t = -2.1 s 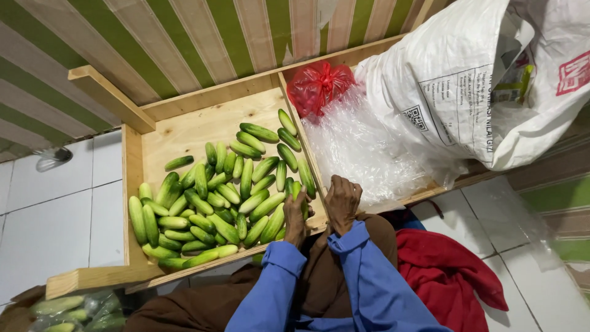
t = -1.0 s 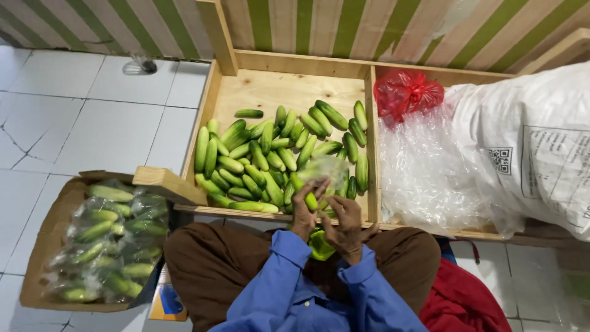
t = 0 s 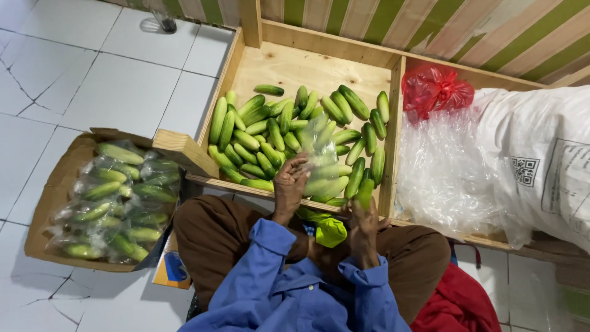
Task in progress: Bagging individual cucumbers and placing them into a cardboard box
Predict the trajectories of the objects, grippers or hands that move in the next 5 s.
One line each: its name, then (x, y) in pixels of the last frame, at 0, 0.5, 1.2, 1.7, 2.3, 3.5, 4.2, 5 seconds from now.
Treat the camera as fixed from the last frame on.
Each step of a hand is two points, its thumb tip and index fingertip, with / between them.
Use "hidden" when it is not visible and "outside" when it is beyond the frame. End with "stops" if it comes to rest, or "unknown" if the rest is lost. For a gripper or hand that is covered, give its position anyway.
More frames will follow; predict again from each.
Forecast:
light green cucumber: (365, 194) (340, 190) (343, 191) (360, 200) (328, 200) (325, 195) stops
small clear plastic bag: (318, 149) (307, 180) (305, 177) (315, 191) (304, 184) (326, 192) stops
left hand: (311, 171)/(305, 159) (315, 206)/(294, 174) (310, 196)/(310, 196) (307, 187)/(307, 185) (310, 188)/(309, 185) (321, 184)/(325, 177) (319, 192)/(323, 186) (314, 191)/(316, 189)
right hand: (352, 201)/(354, 193) (320, 195)/(330, 196) (320, 195)/(334, 197) (387, 214)/(370, 186) (324, 209)/(336, 194) (340, 193)/(341, 187) (344, 195)/(354, 184) (342, 199)/(358, 173)

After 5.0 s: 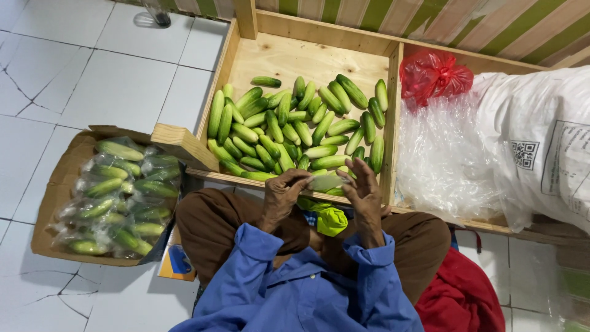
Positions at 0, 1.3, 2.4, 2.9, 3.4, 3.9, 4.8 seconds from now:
light green cucumber: (324, 183) (314, 186) (313, 193) (311, 200) (302, 216) (308, 216) (299, 194)
small clear plastic bag: (326, 182) (314, 184) (317, 190) (313, 199) (305, 213) (312, 212) (302, 193)
left hand: (313, 178)/(314, 177) (314, 174)/(313, 171) (319, 182)/(319, 171) (324, 189)/(321, 180) (330, 200)/(331, 186) (330, 197)/(334, 197) (300, 171)/(305, 159)
right hand: (341, 186)/(356, 160) (324, 187)/(326, 180) (326, 187)/(329, 180) (347, 196)/(329, 190) (328, 207)/(328, 196) (339, 194)/(336, 190) (323, 174)/(326, 170)

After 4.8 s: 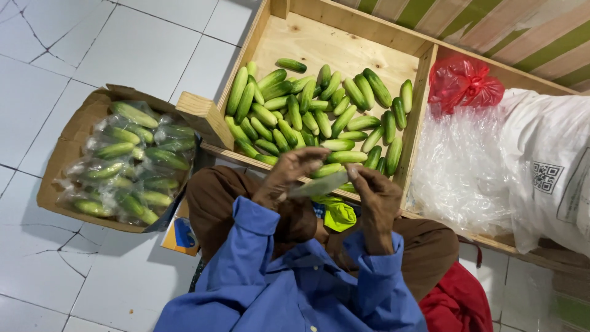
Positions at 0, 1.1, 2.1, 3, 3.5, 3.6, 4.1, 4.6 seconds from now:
light green cucumber: (318, 186) (321, 211) hidden hidden hidden hidden hidden (326, 184)
small clear plastic bag: (321, 185) (319, 190) (322, 176) (319, 177) (318, 174) (319, 176) (327, 176) (326, 178)
left hand: (322, 163)/(327, 151) (323, 195)/(321, 197) (318, 174)/(320, 168) (318, 175)/(321, 170) (318, 173)/(318, 166) (319, 173)/(317, 166) (326, 178)/(327, 169) (322, 167)/(323, 160)
right hand: (347, 170)/(351, 166) (330, 216)/(332, 212) (328, 177)/(325, 173) (324, 169)/(329, 166) (317, 176)/(320, 167) (318, 176)/(321, 169) (327, 172)/(326, 176) (326, 174)/(323, 167)

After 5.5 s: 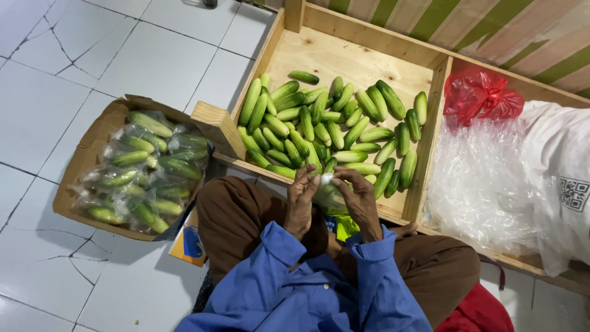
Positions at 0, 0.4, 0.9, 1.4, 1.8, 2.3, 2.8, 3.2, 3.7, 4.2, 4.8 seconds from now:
light green cucumber: (328, 196) (326, 198) (329, 200) (315, 201) (286, 194) (200, 192) (176, 181) (185, 171) (189, 172) (189, 171) (184, 172)
small clear plastic bag: (327, 191) (324, 193) (327, 193) (312, 194) (282, 189) (201, 189) (178, 179) (186, 170) stops
left hand: (318, 174)/(322, 184) (316, 175)/(324, 180) (325, 186)/(317, 178) (311, 186)/(304, 178) (274, 178)/(273, 177) (183, 187)/(185, 190) (150, 178)/(158, 183) (162, 173)/(166, 176) (173, 176)/(177, 183) (172, 174)/(175, 180) (167, 178)/(171, 177)
right hand: (332, 179)/(332, 174) (328, 182)/(327, 185) (325, 176)/(324, 184) (307, 176)/(309, 188) (277, 171)/(277, 179) (205, 198)/(214, 166) (189, 201)/(185, 168) (199, 198)/(180, 183) (198, 194)/(192, 187) (197, 192)/(191, 190) (200, 197)/(193, 187)

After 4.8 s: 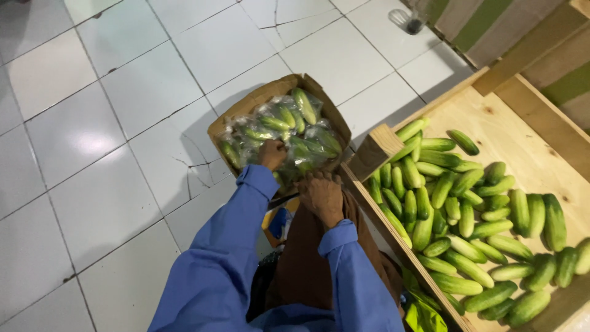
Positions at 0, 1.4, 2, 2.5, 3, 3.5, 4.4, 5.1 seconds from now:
neon yellow cloth: (424, 312) (424, 312) (424, 312) (425, 306) (411, 292) (441, 320) outside outside
pale green cucumber: (410, 207) (410, 207) (419, 218) (418, 222) (411, 238) (428, 281) (452, 315) outside
left hand: (286, 151)/(288, 152) (418, 208)/(418, 204) (425, 226)/(413, 209) (421, 229)/(412, 209) (416, 231)/(414, 222) (406, 282)/(420, 276) (450, 299)/(454, 299) outside/(444, 324)
right hand: (307, 187)/(306, 175) (413, 214)/(426, 210) (406, 241)/(422, 233) (405, 306)/(412, 294) (411, 302)/(417, 296) outside/(434, 324) outside outside

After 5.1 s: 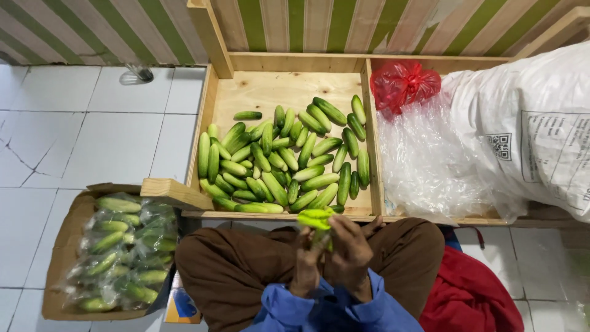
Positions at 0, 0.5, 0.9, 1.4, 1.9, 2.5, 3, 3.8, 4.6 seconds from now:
neon yellow cloth: (316, 219) (324, 218) (327, 224) (330, 231) (332, 240) stops
pale green cucumber: (321, 237) (334, 240) (321, 226) (313, 207) (378, 190) (414, 200) (387, 198) (313, 200) (336, 206)
small clear plastic bag: hidden hidden hidden hidden hidden (464, 192) (425, 197) (316, 183) (307, 193)
left hand: (322, 238)/(318, 235) (329, 241)/(335, 227) (313, 221)/(317, 210) (313, 196)/(315, 210) (384, 187)/(380, 193) (421, 193)/(418, 198) (394, 192)/(397, 190) (314, 193)/(316, 187) (314, 205)/(304, 191)
right hand: (337, 234)/(332, 223) (331, 229)/(324, 228) (328, 229)/(319, 236) (328, 236)/(333, 226) (446, 182)/(473, 177) (476, 190)/(480, 184) (425, 196)/(431, 181) (343, 248)/(351, 239) (321, 213)/(330, 205)

